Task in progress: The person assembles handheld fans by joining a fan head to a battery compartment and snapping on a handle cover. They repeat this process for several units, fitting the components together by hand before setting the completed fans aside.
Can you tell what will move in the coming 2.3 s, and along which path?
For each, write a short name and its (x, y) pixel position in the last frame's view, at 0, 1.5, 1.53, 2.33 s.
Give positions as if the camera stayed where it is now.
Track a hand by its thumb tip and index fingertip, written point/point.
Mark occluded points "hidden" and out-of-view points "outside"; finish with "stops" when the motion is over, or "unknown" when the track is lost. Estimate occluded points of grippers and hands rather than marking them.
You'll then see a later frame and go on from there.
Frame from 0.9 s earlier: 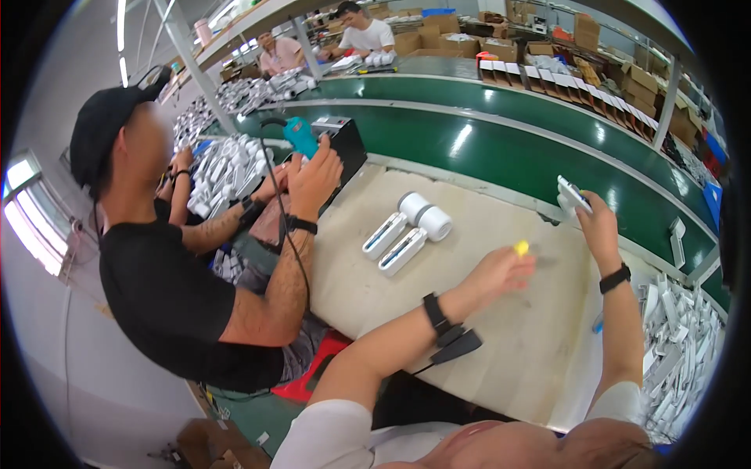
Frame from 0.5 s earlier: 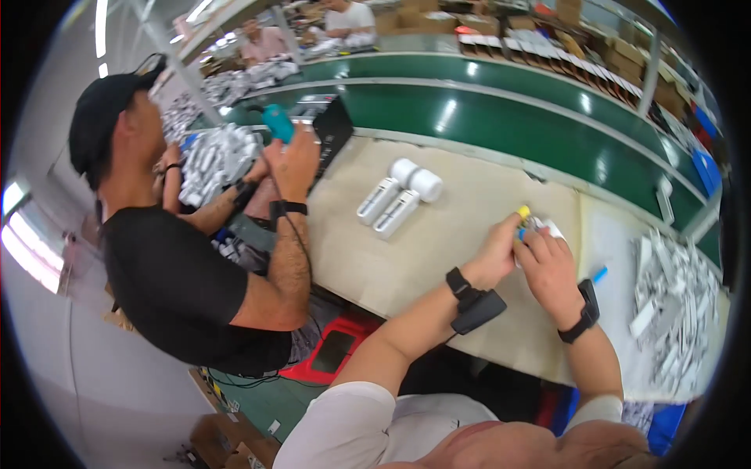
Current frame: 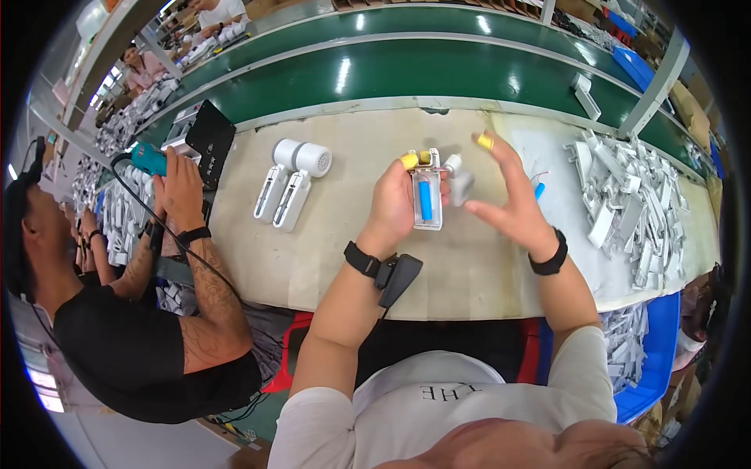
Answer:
white handheld fan with open handle and blue battery: (429, 190) (476, 200) (479, 202) (459, 200)
left hand: (411, 158)/(433, 157) (469, 223)/(459, 210) (471, 224)/(461, 211) (460, 197)/(470, 193)
right hand: (465, 211)/(474, 152) (508, 209)/(488, 169) (509, 208)/(489, 170) (632, 202)/(643, 192)

